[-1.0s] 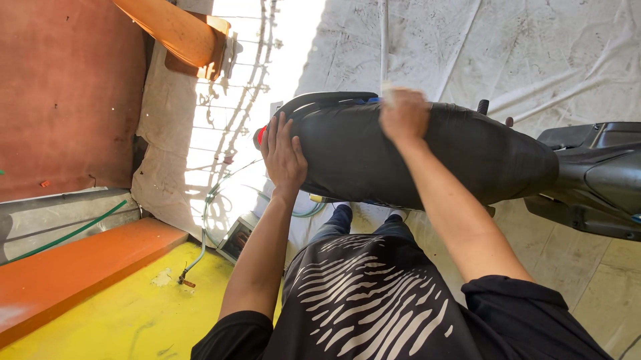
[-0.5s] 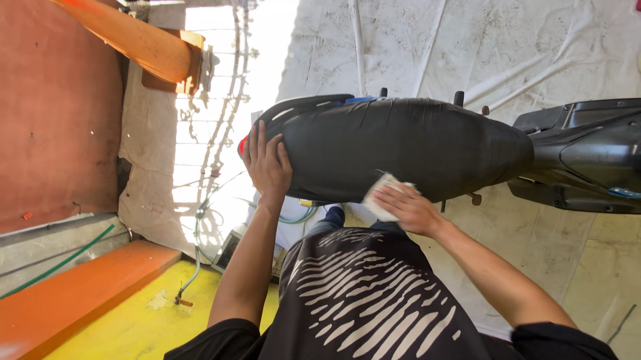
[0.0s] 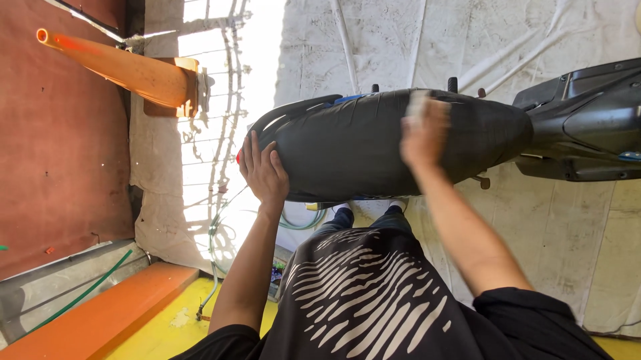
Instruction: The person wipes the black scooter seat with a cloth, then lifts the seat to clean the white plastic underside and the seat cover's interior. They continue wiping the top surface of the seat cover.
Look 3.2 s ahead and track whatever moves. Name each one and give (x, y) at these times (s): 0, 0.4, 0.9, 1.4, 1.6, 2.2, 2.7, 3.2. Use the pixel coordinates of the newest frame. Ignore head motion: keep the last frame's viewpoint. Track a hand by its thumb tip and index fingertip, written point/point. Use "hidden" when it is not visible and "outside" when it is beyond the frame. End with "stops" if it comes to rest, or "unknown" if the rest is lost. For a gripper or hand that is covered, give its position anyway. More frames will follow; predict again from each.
white cleaning cloth: (419, 108) (344, 156) (408, 89) (342, 187) (459, 152) (452, 95) (387, 127) (540, 195)
black scooter seat: (389, 145) (389, 145) (389, 145) (389, 145) (389, 145) (403, 139) (400, 144) (398, 146)
left hand: (274, 150)/(275, 142) (273, 150)/(275, 141) (276, 151)/(272, 142) (284, 152)/(272, 136) (295, 149)/(275, 130) (313, 138)/(289, 127) (291, 138)/(279, 134) (290, 136)/(278, 134)
right hand: (403, 119)/(421, 100) (345, 154)/(344, 162) (397, 100)/(410, 87) (353, 199)/(333, 185) (458, 169)/(461, 145) (435, 97)/(443, 81) (392, 134)/(376, 128) (536, 193)/(538, 189)

